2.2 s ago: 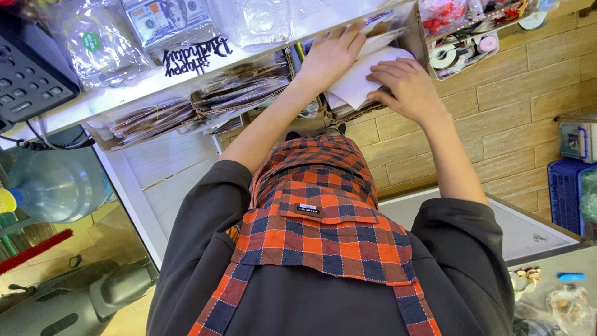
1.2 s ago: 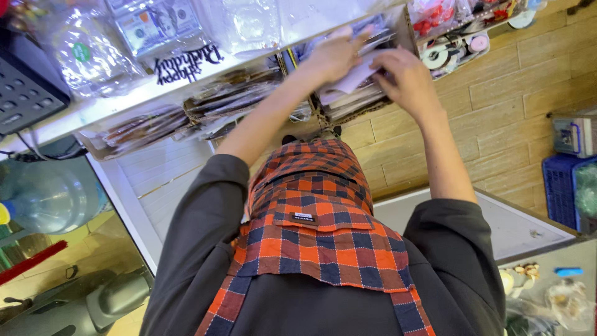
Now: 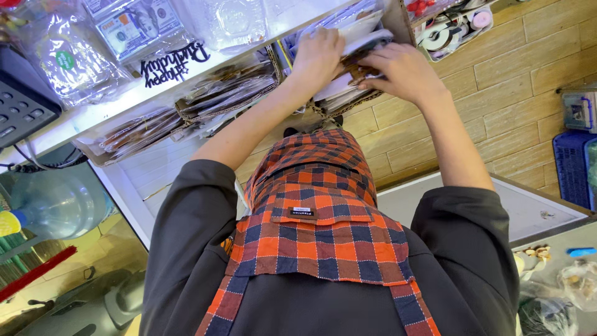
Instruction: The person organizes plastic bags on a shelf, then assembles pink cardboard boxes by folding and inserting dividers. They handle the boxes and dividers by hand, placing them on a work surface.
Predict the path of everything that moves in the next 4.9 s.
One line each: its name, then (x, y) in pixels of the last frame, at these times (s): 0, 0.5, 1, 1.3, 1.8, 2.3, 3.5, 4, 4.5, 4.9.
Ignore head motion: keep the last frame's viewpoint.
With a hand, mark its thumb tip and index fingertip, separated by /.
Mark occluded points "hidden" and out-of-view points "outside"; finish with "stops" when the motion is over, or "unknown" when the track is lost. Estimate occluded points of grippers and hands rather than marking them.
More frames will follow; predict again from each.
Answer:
stack of plastic-wrapped cake toppers: (350, 47) (351, 48) (354, 45) (359, 38) (359, 40) (361, 46) (357, 60) (358, 60) (355, 55) (358, 51)
left hand: (337, 58)/(339, 37) (342, 22)/(354, 0) (345, 14)/outside (357, 17)/outside (351, 48)/(359, 25) (347, 29)/outside (355, 65)/(364, 40) (362, 59)/(372, 37) (357, 64)/(356, 44) (367, 72)/(364, 57)
right hand: (363, 87)/(364, 63) (349, 51)/(350, 46) (336, 50)/(340, 49) (356, 65)/(353, 61) (400, 67)/(386, 43) (386, 85)/(377, 64) (376, 93)/(382, 86) (375, 89)/(383, 64) (374, 84)/(381, 57) (388, 90)/(395, 72)

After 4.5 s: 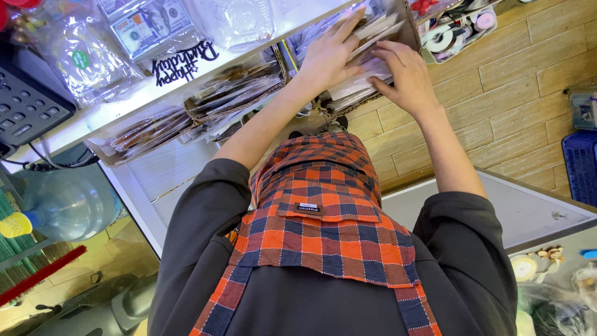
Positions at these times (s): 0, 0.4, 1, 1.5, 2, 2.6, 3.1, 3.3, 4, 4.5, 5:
cardboard storage box: (354, 58) (354, 58) (354, 58) (354, 58) (354, 58) (354, 58) (354, 58) (354, 58) (354, 58) (360, 60) (353, 44)
left hand: (354, 61)/(354, 41) (364, 69)/(362, 53) (365, 76)/(365, 52) (361, 86)/(365, 55) (357, 69)/(376, 46) (353, 75)/(351, 48) (346, 47)/(340, 16) (343, 48)/(343, 26) (347, 50)/(339, 15) (357, 62)/(349, 14) (384, 105)/(393, 71)
right hand: (372, 80)/(377, 53) (385, 86)/(392, 67) (387, 87)/(392, 73) (387, 87)/(395, 78) (384, 93)/(395, 82) (362, 67)/(363, 40) (363, 56)/(365, 30) (361, 53)/(365, 27) (356, 51)/(358, 23) (387, 92)/(408, 82) (354, 76)/(346, 59)

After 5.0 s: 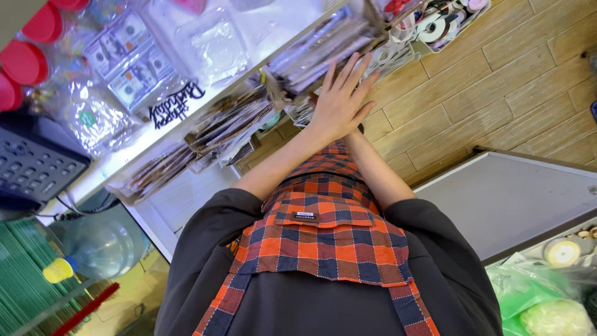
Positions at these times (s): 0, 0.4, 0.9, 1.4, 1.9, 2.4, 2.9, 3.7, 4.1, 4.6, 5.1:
cardboard storage box: (322, 54) (337, 54) (337, 54) hidden hidden hidden hidden hidden hidden hidden hidden
left hand: (374, 105)/(376, 71) (414, 112)/(424, 84) (523, 91)/(540, 72) outside outside outside outside outside outside outside outside
right hand: (340, 81)/(332, 65) (373, 94)/(376, 74) (592, 88)/(583, 79) outside outside outside outside outside outside outside outside

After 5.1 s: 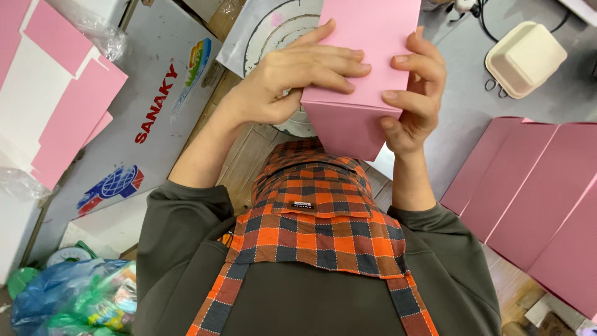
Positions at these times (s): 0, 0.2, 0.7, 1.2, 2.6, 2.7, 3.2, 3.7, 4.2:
open pink box: (362, 70) (368, 60) (361, 50) (323, 29) (226, 14) (247, 40) (272, 54) (260, 49) (241, 42)
left hand: (318, 98)/(342, 91) (338, 114)/(356, 83) (356, 102)/(353, 87) (301, 88)/(293, 70) (287, 67)/(274, 55) (308, 79)/(298, 65) (313, 95)/(322, 74) (300, 99)/(310, 55) (289, 80)/(293, 36)
right hand: (381, 125)/(388, 96) (388, 108)/(397, 89) (381, 104)/(387, 95) (345, 92)/(350, 90) (291, 109)/(300, 94) (309, 97)/(317, 87) (327, 70)/(351, 45) (316, 69)/(329, 29) (298, 63)/(306, 23)

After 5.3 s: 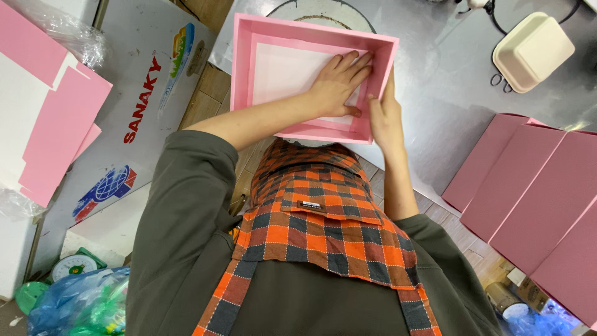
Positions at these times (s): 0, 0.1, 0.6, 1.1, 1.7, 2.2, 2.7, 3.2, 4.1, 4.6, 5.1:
open pink box: (312, 79) (311, 79) (310, 68) (306, 60) (299, 65) (290, 66) (286, 59) (273, 43) (260, 23) (217, 0) (217, 0)
left hand: (357, 116)/(367, 65) (355, 118)/(366, 65) (351, 112)/(368, 61) (347, 102)/(361, 48) (342, 110)/(358, 57) (339, 108)/(351, 51) (334, 97)/(343, 50) (312, 106)/(329, 76) (312, 71)/(304, 28) (174, 110)/(154, 98) (41, 119)/(16, 121)
right hand: (373, 97)/(391, 60) (371, 101)/(389, 63) (369, 93)/(389, 58) (366, 83)/(383, 47) (353, 81)/(375, 55) (358, 20)/(351, 27) (350, 5)/(344, 9) (349, 2)/(341, 5) outside outside (47, 49)/(37, 42)

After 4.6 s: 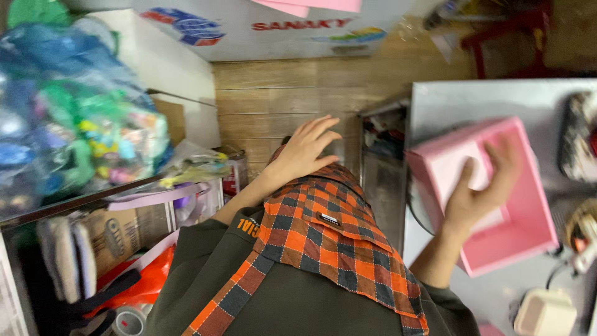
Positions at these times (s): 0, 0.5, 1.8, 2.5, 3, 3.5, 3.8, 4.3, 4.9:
flat pink and white box blank: (308, 5) (308, 5) outside (397, 40) outside outside outside stops
pink cardboard divider sheet: hidden hidden hidden hidden outside outside outside (329, 41) (355, 134)
left hand: (338, 159)/(338, 136) (249, 31)/(230, 5) outside unknown
right hand: (464, 155)/(479, 145) (337, 40)/(337, 28) (454, 35)/(472, 22) (412, 155)/(435, 159) (387, 93)/(405, 93) outside outside (318, 54)/(366, 46) (352, 141)/(365, 142)

